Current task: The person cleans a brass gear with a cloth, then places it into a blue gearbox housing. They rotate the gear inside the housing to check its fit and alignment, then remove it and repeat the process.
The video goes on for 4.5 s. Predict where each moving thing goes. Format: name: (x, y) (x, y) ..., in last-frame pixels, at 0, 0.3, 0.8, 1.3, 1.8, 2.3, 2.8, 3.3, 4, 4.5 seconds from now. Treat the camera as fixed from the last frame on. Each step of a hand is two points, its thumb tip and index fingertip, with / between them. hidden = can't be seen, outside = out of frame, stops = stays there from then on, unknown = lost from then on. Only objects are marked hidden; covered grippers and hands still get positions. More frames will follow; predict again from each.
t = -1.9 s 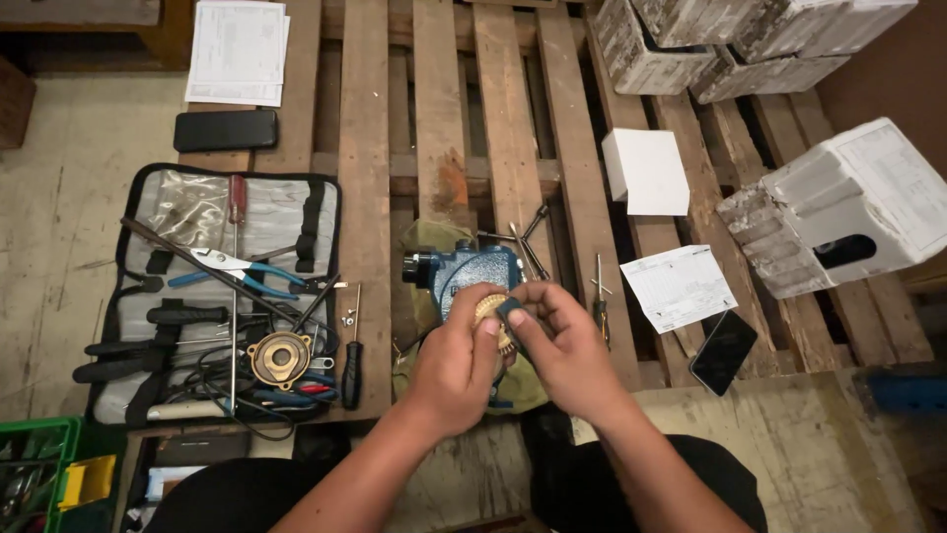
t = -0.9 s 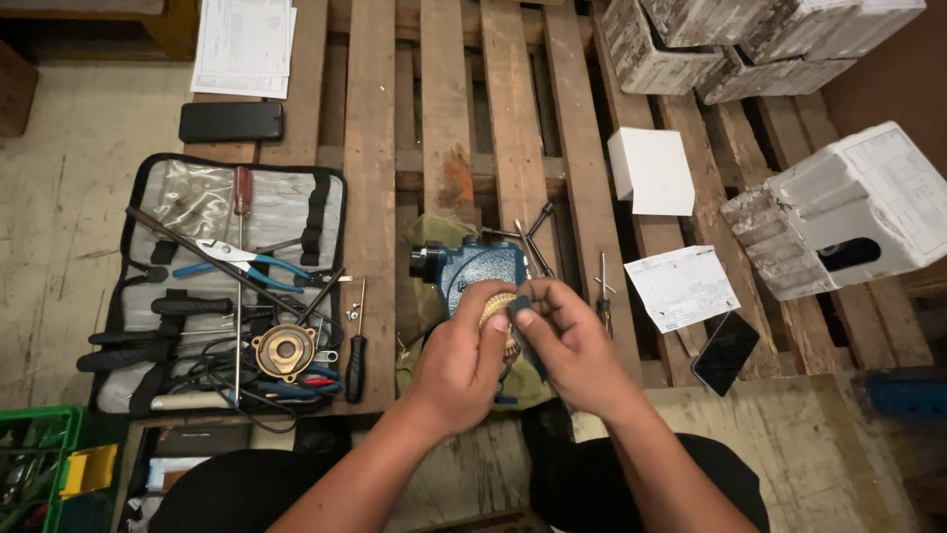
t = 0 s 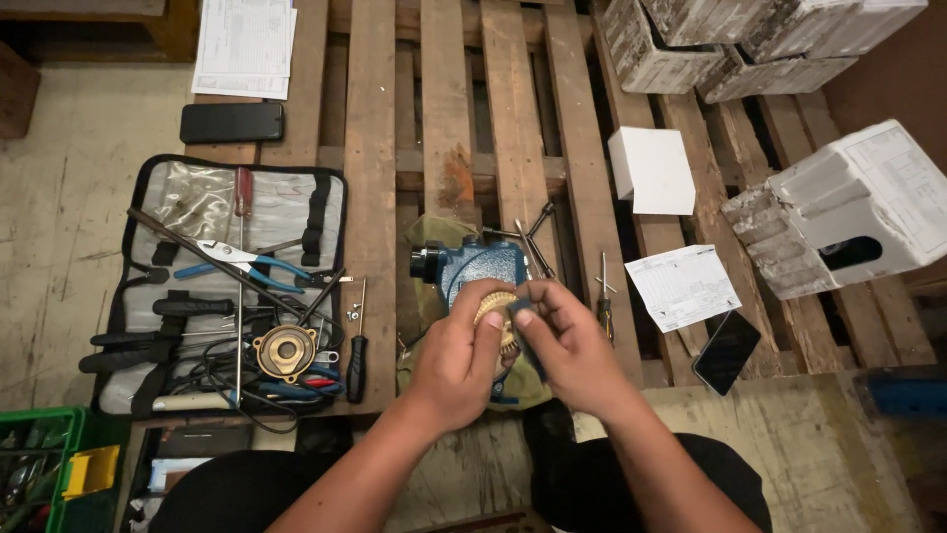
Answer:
brass gear: (497, 318) (500, 319) (505, 319) (503, 320) (506, 325) (507, 337) (505, 342) (500, 325) (512, 340) (510, 342)
dark blue-grey abrasive cloth: (521, 314) (525, 312) (568, 318) (528, 317) (530, 323) (532, 328) (528, 332) (531, 326) stops
left hand: (492, 317)/(514, 290) (495, 316)/(516, 289) (503, 327)/(508, 294) (504, 325)/(514, 292) (502, 332)/(516, 295) (511, 338)/(518, 306) (503, 346)/(508, 307) (507, 333)/(504, 274) (511, 349)/(517, 313) (513, 344)/(515, 312)
right hand: (526, 312)/(511, 293) (527, 310)/(514, 293) (567, 287)/(559, 274) (526, 309)/(518, 321) (523, 321)/(513, 294) (524, 317)/(507, 289) (517, 329)/(496, 297) (523, 318)/(509, 312) stops

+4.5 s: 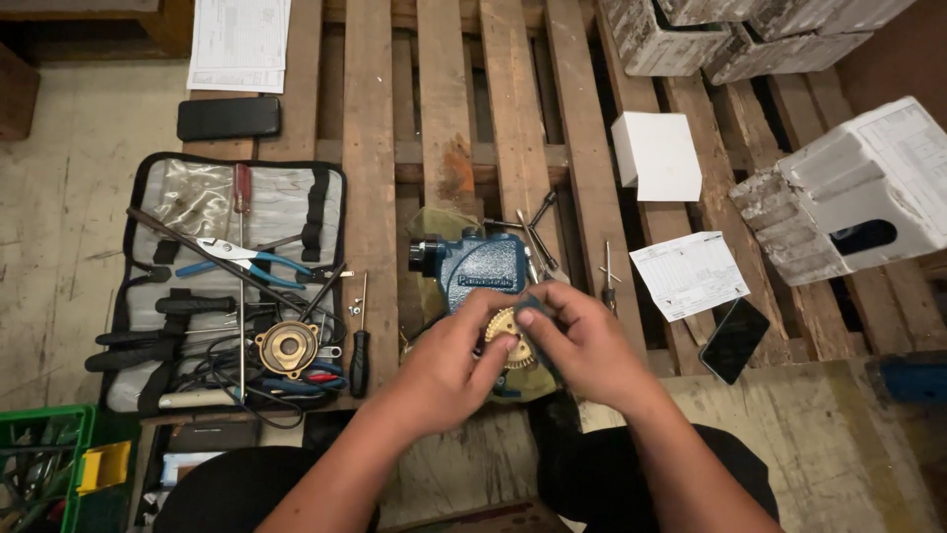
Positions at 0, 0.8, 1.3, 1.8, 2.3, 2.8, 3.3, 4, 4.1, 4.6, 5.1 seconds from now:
brass gear: (509, 338) (513, 330) (509, 313) (508, 323) (502, 328) (506, 328) (509, 307) (497, 309) (488, 307) (450, 310) (459, 328)
dark blue-grey abrasive cloth: (533, 320) (548, 337) (546, 340) (538, 319) (530, 325) (530, 325) (551, 333) (522, 318) (509, 334) (524, 311) (490, 341)
left hand: (513, 339)/(515, 306) (502, 328)/(517, 297) (489, 312)/(499, 282) (499, 307)/(504, 298) (494, 314)/(501, 312) (497, 317)/(504, 309) (485, 303)/(488, 298) (486, 306)/(489, 292) (473, 300)/(490, 289) (414, 266)/(482, 240) (418, 278)/(500, 253)
right hand: (523, 315)/(513, 311) (544, 288)/(530, 285) (533, 296)/(538, 286) (523, 310)/(514, 306) (515, 320)/(511, 313) (523, 303)/(516, 312) (540, 291)/(537, 273) (515, 306)/(515, 297) (494, 321)/(493, 311) (528, 310)/(537, 270) (494, 351)/(490, 333)

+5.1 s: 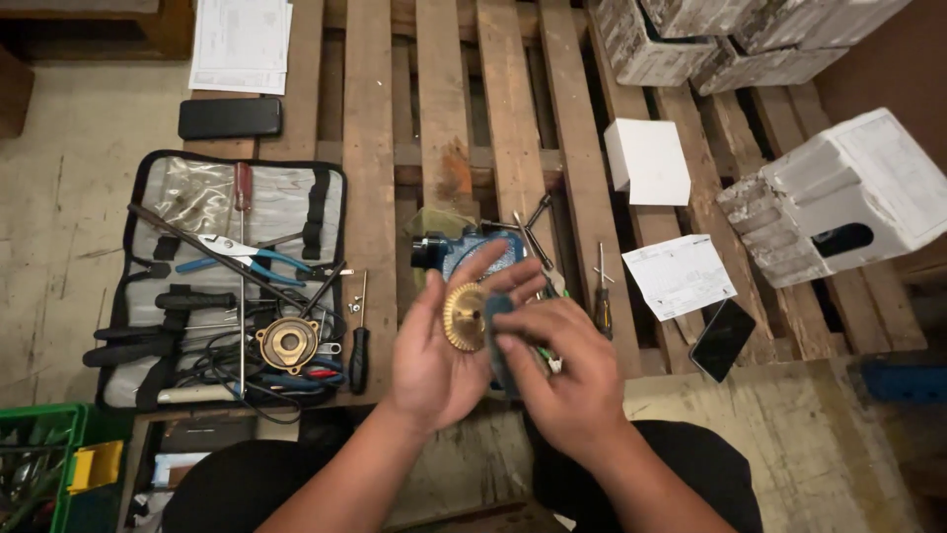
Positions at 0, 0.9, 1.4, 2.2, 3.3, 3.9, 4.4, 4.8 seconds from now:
brass gear: (468, 317) (444, 305) (425, 314) (431, 317) (449, 319) (440, 325) stops
dark blue-grey abrasive cloth: (499, 329) (424, 305) (414, 333) (412, 337) (419, 319) (420, 341) (410, 318) (423, 347)
left hand: (430, 269)/(507, 246) (386, 267)/(476, 242) (367, 272)/(464, 264) (341, 288)/(476, 256) (359, 294)/(482, 256) (356, 299)/(477, 254) (352, 296)/(478, 255) (344, 294)/(471, 257)
right hand: (502, 339)/(498, 321) (443, 399)/(432, 320) (430, 432)/(428, 345) (404, 452)/(423, 337) (407, 430)/(430, 325) (411, 445)/(427, 342) (399, 428)/(416, 326) (407, 455)/(428, 356)

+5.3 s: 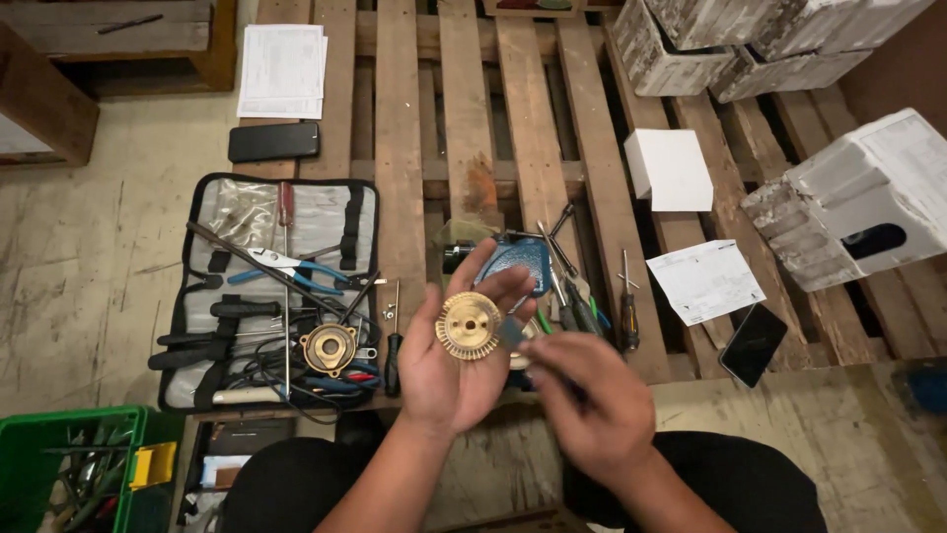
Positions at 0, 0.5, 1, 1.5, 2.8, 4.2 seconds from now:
brass gear: (469, 326) (487, 332) (511, 323) (495, 319) (490, 314) (493, 312)
dark blue-grey abrasive cloth: (515, 336) (535, 340) (564, 320) (576, 310) (511, 300) (561, 331)
left hand: (433, 284)/(491, 247) (450, 298)/(481, 245) (469, 298)/(511, 261) (471, 299)/(504, 280) (472, 298)/(502, 268) (471, 290)/(507, 260)
right hand: (532, 374)/(532, 346) (514, 344)/(515, 312) (538, 333)/(538, 296) (565, 316)/(559, 285) (500, 354)/(507, 291) (530, 318)/(527, 303)

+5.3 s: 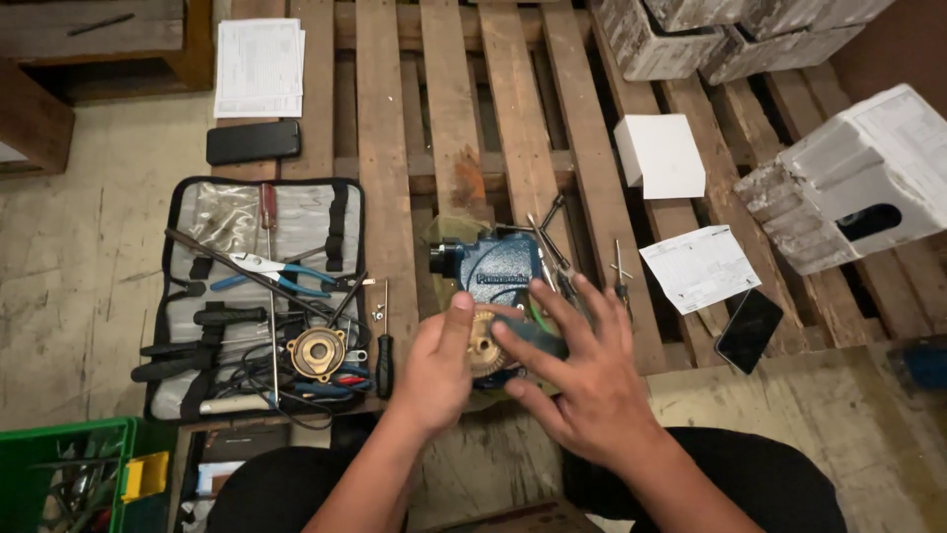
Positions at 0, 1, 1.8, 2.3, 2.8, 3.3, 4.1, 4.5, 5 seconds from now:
brass gear: (482, 343) (490, 348) (486, 339) (483, 339) (500, 351) (472, 329) (472, 328) (480, 336) (474, 328)
dark blue-grey abrasive cloth: (525, 338) (531, 331) (529, 331) (530, 334) (524, 330) stops
left hand: (463, 296)/(518, 319) (471, 289)/(494, 319) (461, 276)/(516, 313) (455, 277)/(508, 312) (474, 289)/(501, 311) (442, 269)/(496, 314) (439, 263)/(502, 312) (455, 271)/(503, 312) (437, 267)/(500, 310)
right hand: (507, 386)/(499, 329) (504, 368)/(495, 314) (505, 384)/(497, 322) (511, 385)/(497, 324) (502, 371)/(487, 318) (498, 374)/(485, 318) (504, 374)/(490, 316) (497, 373)/(485, 317) (507, 364)/(495, 318)

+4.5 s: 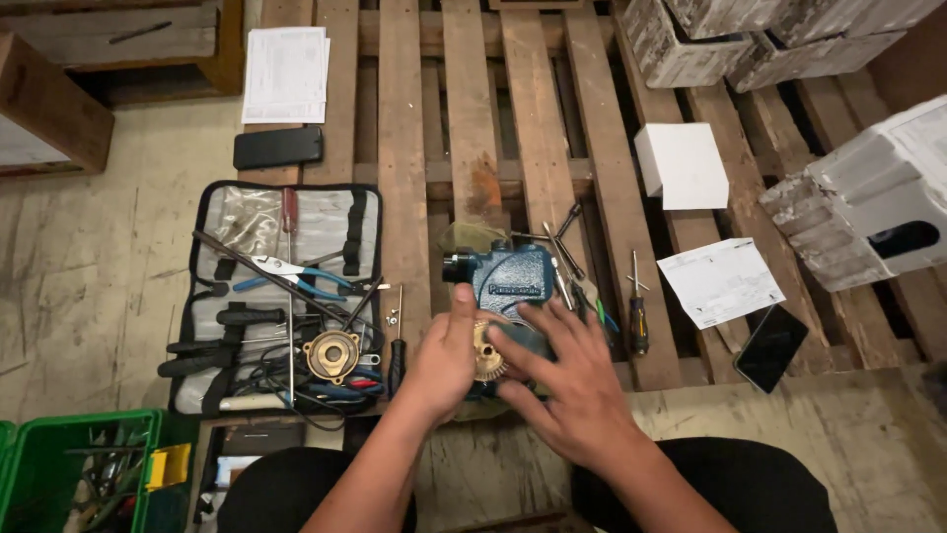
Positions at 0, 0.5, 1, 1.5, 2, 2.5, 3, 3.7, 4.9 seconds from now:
brass gear: (487, 351) (481, 342) (490, 317) (500, 300) (516, 312) (511, 307) (521, 315) (460, 307) (479, 295)
dark blue-grey abrasive cloth: (519, 341) (525, 341) (539, 304) (535, 299) (540, 293) (537, 302) (540, 298) (639, 329) hidden
left hand: (463, 286)/(511, 327) (446, 281)/(508, 325) (486, 295)/(507, 286) (496, 286)/(497, 264) (509, 308)/(504, 286) (504, 302)/(499, 280) (511, 311)/(507, 288) (449, 299)/(450, 277) (472, 289)/(471, 273)
right hand: (503, 388)/(492, 332) (513, 380)/(501, 334) (539, 315)/(554, 285) (531, 295)/(546, 298) (531, 302)/(534, 270) (525, 311)/(526, 268) (532, 309)/(533, 262) (637, 328)/(647, 317) (514, 358)/(513, 350)

